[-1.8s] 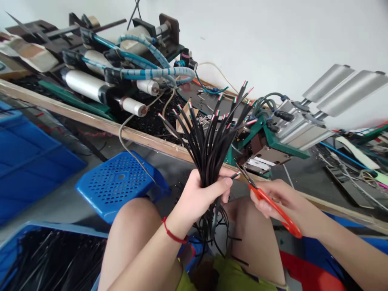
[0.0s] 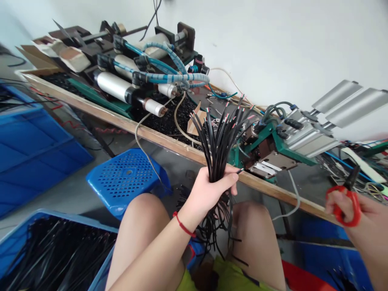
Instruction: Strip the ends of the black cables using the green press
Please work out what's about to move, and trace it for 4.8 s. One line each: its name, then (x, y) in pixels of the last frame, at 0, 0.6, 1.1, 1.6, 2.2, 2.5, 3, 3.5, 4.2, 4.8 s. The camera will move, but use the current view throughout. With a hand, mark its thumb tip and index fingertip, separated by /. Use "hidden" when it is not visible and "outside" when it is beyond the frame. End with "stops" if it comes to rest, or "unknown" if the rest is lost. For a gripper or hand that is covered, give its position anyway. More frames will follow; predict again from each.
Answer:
red-handled scissors: (346, 199) (336, 180) stops
bundle of black cables: (216, 167) (216, 163) (212, 163) (216, 160) (214, 158) (214, 159) (215, 160) stops
single black cable: (238, 172) (242, 189) (234, 185) (271, 181) (283, 177) (271, 181) stops
left hand: (241, 173)/(241, 173) (245, 169)/(233, 168) (236, 168)/(227, 167) (230, 162)/(230, 161) (227, 164)/(232, 167) (228, 163)/(230, 169) (228, 166)/(234, 169) (231, 165)/(235, 168) stops
right hand: (326, 185)/(330, 206) (258, 190)/(246, 183) (232, 184)/(228, 194) (273, 174)/(260, 194) (280, 178)/(267, 180) (269, 177)/(261, 196) (264, 170)/(257, 187) (266, 169)/(256, 186) stops

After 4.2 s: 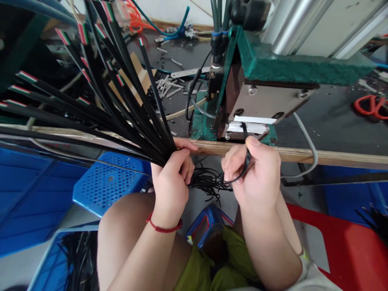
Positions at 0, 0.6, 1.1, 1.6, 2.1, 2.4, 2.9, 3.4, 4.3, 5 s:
bundle of black cables: (159, 149) (159, 149) (155, 148) (154, 162) (141, 159) (138, 156) (142, 147) (146, 149) (140, 147) (136, 154)
single black cable: (249, 156) (248, 156) (242, 164) (195, 178) (196, 183) (244, 171) (250, 156) (250, 155) (240, 160) (193, 177)
left hand: (189, 147)/(195, 151) (189, 148)/(194, 151) (186, 150)/(191, 152) (185, 158)/(194, 158) (176, 149)/(182, 143) (177, 148)/(185, 143) (177, 142)/(185, 136) (180, 139)/(186, 133) (175, 145)/(181, 146) (171, 147)/(180, 151)
right hand: (243, 137)/(230, 173) (244, 136)/(232, 172) (238, 154)/(224, 187) (190, 174)/(193, 198) (192, 176)/(189, 207) (240, 155)/(226, 189) (250, 136)/(232, 169) (248, 132)/(230, 171) (239, 138)/(220, 173) (186, 176)/(182, 202)

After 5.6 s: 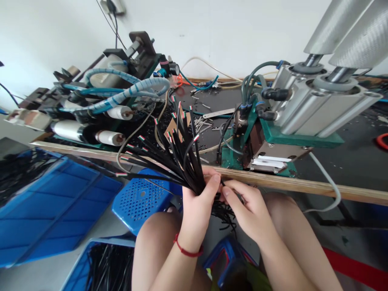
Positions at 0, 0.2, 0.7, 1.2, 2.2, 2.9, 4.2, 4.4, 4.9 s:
bundle of black cables: (193, 178) (201, 179) (201, 176) (197, 175) (199, 175) (190, 173) (196, 177) (193, 176) (197, 173)
single black cable: (230, 189) (235, 190) (238, 187) (236, 190) (237, 191) (234, 192) (225, 187) (221, 188) (273, 196)
right hand: (223, 187)/(217, 197) (228, 186)/(216, 186) (231, 184)/(221, 178) (229, 186)/(219, 184) (230, 187)/(222, 190) (230, 188)/(230, 201) (229, 192)/(219, 189) (231, 198)/(222, 195) (264, 187)/(261, 184)

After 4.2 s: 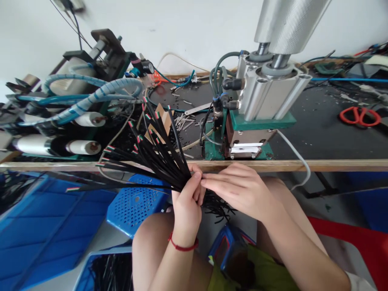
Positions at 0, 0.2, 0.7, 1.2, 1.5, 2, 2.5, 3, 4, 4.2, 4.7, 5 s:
bundle of black cables: (177, 175) (173, 175) (178, 171) (178, 171) (179, 170) (178, 168) stops
single black cable: (206, 180) (201, 182) (246, 181) (246, 182) (247, 178) (242, 175) (245, 174) (250, 170) (247, 167) stops
left hand: (200, 170)/(199, 177) (199, 169)/(197, 175) (202, 168)/(203, 172) (200, 168)/(204, 170) (201, 166)/(203, 170) (200, 158)/(202, 169) (198, 158)/(202, 166) (198, 159)/(201, 167) (196, 163)/(200, 168) stops
right hand: (210, 184)/(200, 183) (210, 189)/(202, 189) (240, 174)/(234, 173) (240, 171)/(235, 172) (240, 170)/(240, 168) (238, 165)/(238, 167) (239, 164)/(240, 167) (246, 163)/(249, 165) (242, 159)/(245, 157) (243, 159)/(246, 156) (243, 159)/(246, 156) (241, 159)/(242, 158)

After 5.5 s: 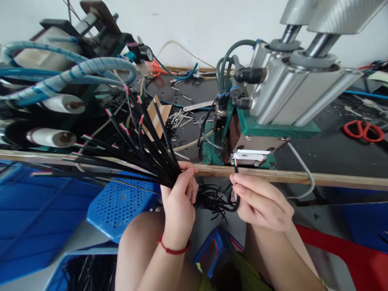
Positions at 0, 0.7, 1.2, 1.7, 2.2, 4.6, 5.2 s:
bundle of black cables: (167, 172) (165, 181) (156, 186) (150, 195) (143, 206) (133, 215) (134, 219)
single black cable: (238, 190) (203, 189) (204, 198) (221, 183) (163, 169) (124, 152) (128, 137)
left hand: (192, 167)/(194, 172) (197, 171)/(193, 175) (190, 177)/(184, 181) (180, 182)/(189, 190) (171, 206)/(174, 199) (149, 206)/(161, 197) (150, 205)/(162, 201)
right hand: (235, 183)/(236, 186) (209, 199)/(202, 190) (203, 201)/(196, 212) (211, 192)/(189, 187) (147, 193)/(139, 182) (112, 155)/(118, 172) (110, 131)/(123, 155)

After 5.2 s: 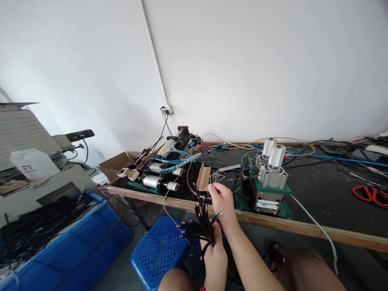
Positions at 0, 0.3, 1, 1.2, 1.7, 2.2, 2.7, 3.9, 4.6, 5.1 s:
bundle of black cables: (208, 232) (209, 229) (216, 219) (214, 220) (215, 212) (216, 206) (221, 202) (225, 203) (224, 203) (222, 204)
single black cable: (211, 185) (227, 186) (244, 230) (246, 232) (235, 220) (272, 224) (276, 221) (278, 218) (277, 218) (266, 223)
left hand: (219, 222)/(220, 227) (222, 220)/(225, 228) (237, 218)/(233, 220) (233, 216)/(229, 220) (236, 209)/(230, 214) (231, 203)/(233, 210) (234, 199)/(238, 206) stops
right hand: (209, 182)/(205, 193) (225, 188)/(221, 200) (240, 231)/(240, 237) (264, 221)/(255, 211) (240, 227)/(235, 225) (269, 214)/(266, 214) (272, 212)/(271, 215) (271, 208)/(270, 212) (271, 208)/(269, 210) (263, 224)/(260, 226)

